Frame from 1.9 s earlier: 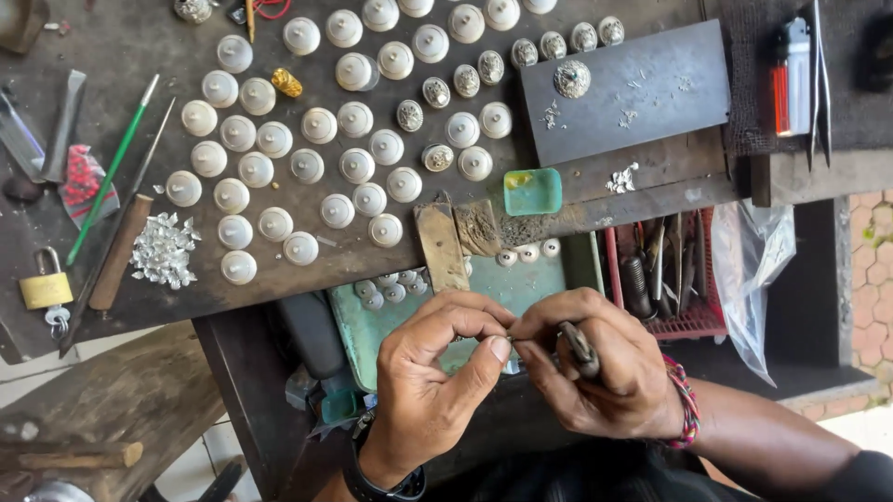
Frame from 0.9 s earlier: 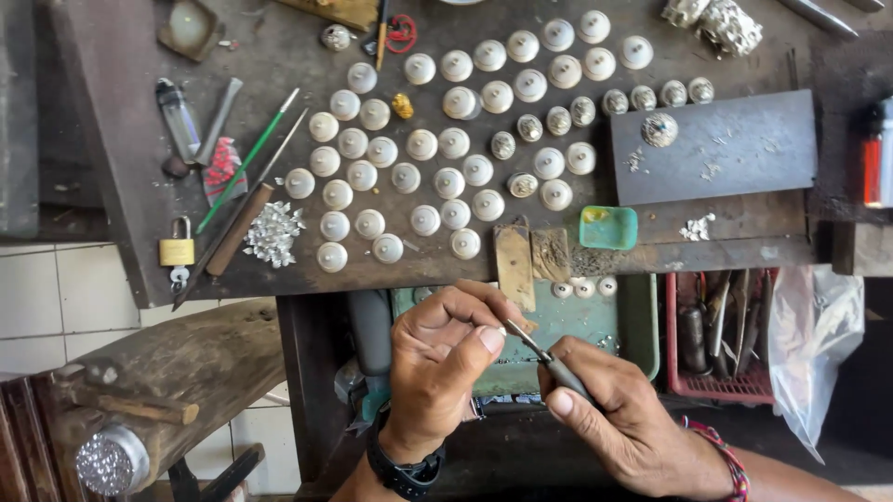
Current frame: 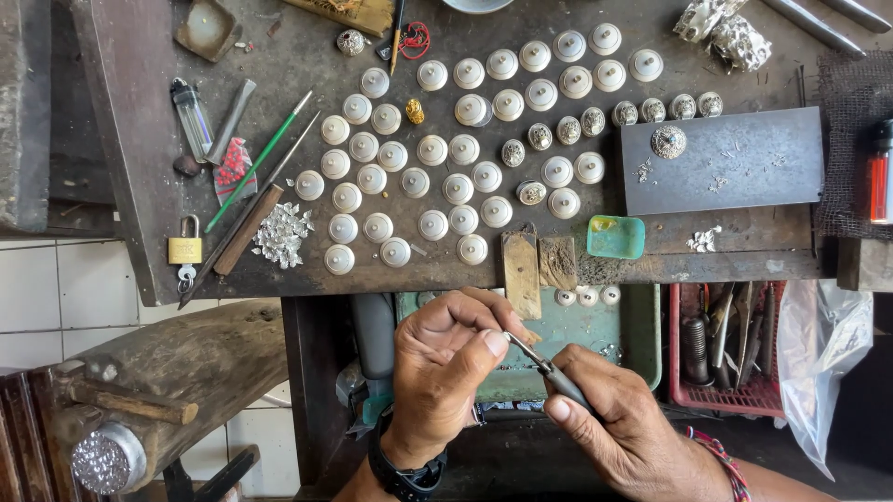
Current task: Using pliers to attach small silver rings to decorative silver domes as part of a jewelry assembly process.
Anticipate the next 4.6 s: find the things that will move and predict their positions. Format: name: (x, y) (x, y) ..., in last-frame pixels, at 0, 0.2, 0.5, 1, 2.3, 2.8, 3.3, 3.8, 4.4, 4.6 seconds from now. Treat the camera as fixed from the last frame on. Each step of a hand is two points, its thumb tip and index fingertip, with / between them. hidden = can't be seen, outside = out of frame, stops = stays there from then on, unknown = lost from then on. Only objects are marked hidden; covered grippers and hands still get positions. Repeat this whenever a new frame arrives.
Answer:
grey-handled pliers: (557, 378) (556, 379) (588, 374) (658, 399) (818, 225) (790, 254) hidden hidden (733, 351) (701, 379)
tiny silver leaf-shaped piece: hidden hidden hidden hidden hidden hidden hidden hidden (567, 330) (629, 354)
left hand: (498, 335)/(497, 342) (500, 336)/(497, 345) (511, 340)/(515, 348) (598, 368)/(587, 376) (610, 362)/(604, 361) (547, 356)/(549, 352) (262, 279)/(266, 265) (289, 263)/(291, 254) (551, 320)/(564, 326) (609, 341)/(617, 352)
right hand: (555, 401)/(554, 409) (554, 403)/(566, 412) (575, 399)/(582, 397) (671, 401)/(658, 392) (774, 243)/(791, 268) (729, 266)/(747, 293) (689, 278)/(691, 277) (686, 278)/(691, 279) (657, 351)/(720, 386) (643, 370)/(711, 384)

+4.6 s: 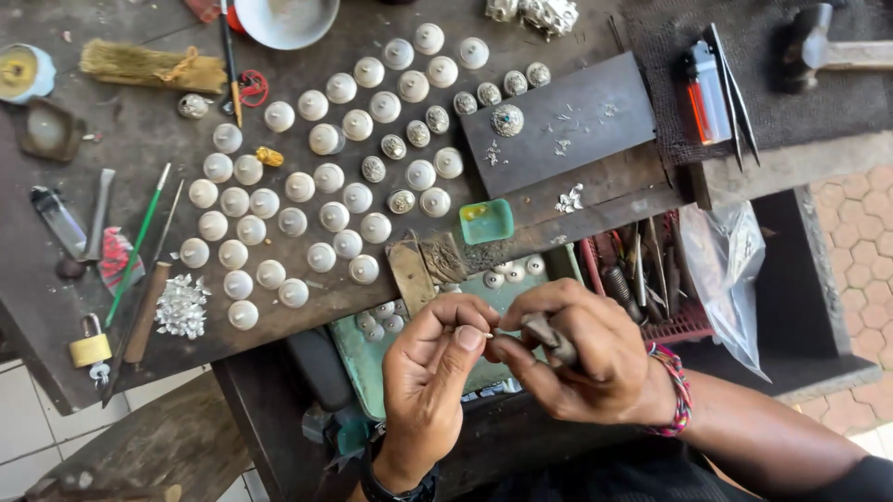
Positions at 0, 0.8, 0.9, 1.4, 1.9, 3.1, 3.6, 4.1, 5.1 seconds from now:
grey-handled pliers: (551, 340) (544, 306) (542, 308) (459, 363) (455, 365) (462, 364) (508, 347) (529, 359) (457, 367)
tiny silver leaf-shaped piece: (490, 335) (489, 340) (484, 342) (384, 339) (390, 335) (397, 336) (423, 355) (472, 357) (383, 348)
left hand: (470, 328)/(487, 334) (482, 342)/(485, 339) (475, 343)/(479, 342) (378, 345)/(383, 347) (367, 347)/(373, 356) (373, 346)/(373, 355) (419, 356)/(417, 367) (469, 355)/(473, 362) (368, 352)/(367, 359)
right hand: (503, 347)/(560, 343) (498, 337)/(540, 351) (494, 340)/(545, 352) (451, 388)/(454, 390) (444, 390)/(444, 383) (454, 388)/(481, 388) (477, 366)/(497, 365) (487, 360)/(533, 362) (452, 394)/(465, 403)

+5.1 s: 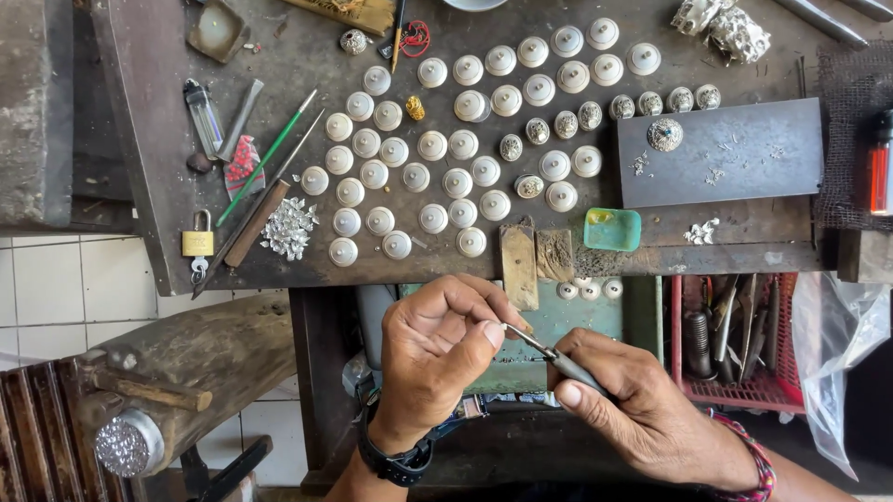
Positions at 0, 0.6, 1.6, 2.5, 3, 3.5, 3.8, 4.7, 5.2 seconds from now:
grey-handled pliers: (567, 365) (569, 364) (659, 386) (661, 365) (563, 376) (559, 373) (559, 375) (656, 398) (645, 383)
tiny silver leaf-shaped piece: (504, 325) (505, 327) (587, 363) (589, 356) (510, 327) (510, 326) (511, 330) (582, 368) (605, 368)
left hand: (499, 325)/(494, 331) (501, 328)/(496, 333) (580, 365)/(577, 369) (580, 355)/(575, 364) (502, 334)/(503, 336) (500, 329)/(503, 334) (500, 333)/(500, 340) (567, 359)/(568, 368) (601, 366)/(600, 362)
right hand: (565, 390)/(559, 402) (565, 387)/(581, 398) (602, 379)/(665, 392) (604, 370)/(659, 395) (564, 400)/(547, 408) (558, 398)/(554, 407) (556, 398)/(557, 406) (600, 383)/(662, 403) (616, 375)/(641, 385)

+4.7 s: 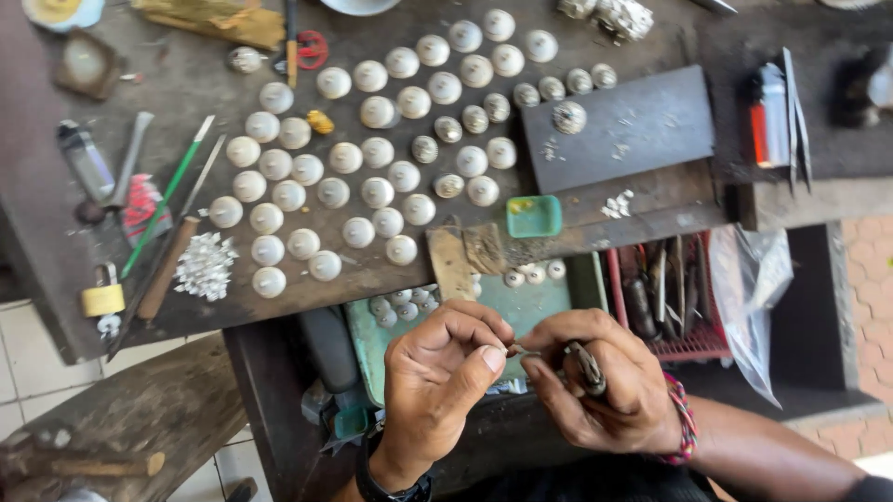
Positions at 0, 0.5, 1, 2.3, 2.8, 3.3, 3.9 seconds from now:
grey-handled pliers: (583, 368) (573, 355) (519, 348) (518, 355) (572, 389) (682, 180) (708, 168)
tiny silver leaf-shaped piece: (512, 351) (533, 348) (455, 331) (439, 325) hidden hidden hidden
left hand: (495, 346)/(499, 354) (527, 346)/(527, 343) (447, 330)/(452, 334) (431, 326)/(437, 331) (519, 341)/(521, 350) (548, 337)/(546, 325) (553, 340)/(544, 333)
right hand: (532, 364)/(589, 372) (544, 353)/(570, 358) (516, 378)/(514, 382) (508, 380)/(525, 378) (608, 392)/(585, 374) (656, 210)/(679, 228) (692, 188)/(680, 190)

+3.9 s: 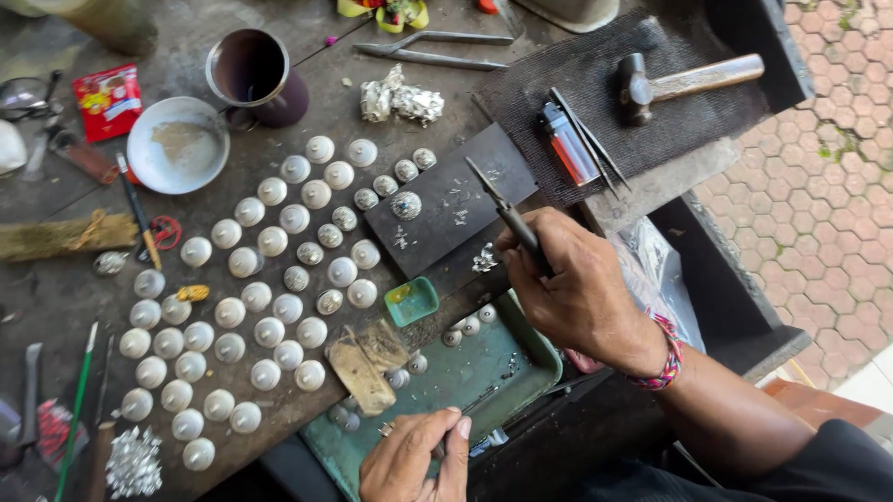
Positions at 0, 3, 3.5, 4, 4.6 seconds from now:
grey-handled pliers: (516, 226) hidden (492, 335) (438, 477) (433, 447)
left hand: (464, 417)/(454, 414) outside (279, 487)/(277, 489) (428, 413)/(416, 405) (422, 435)/(431, 426)

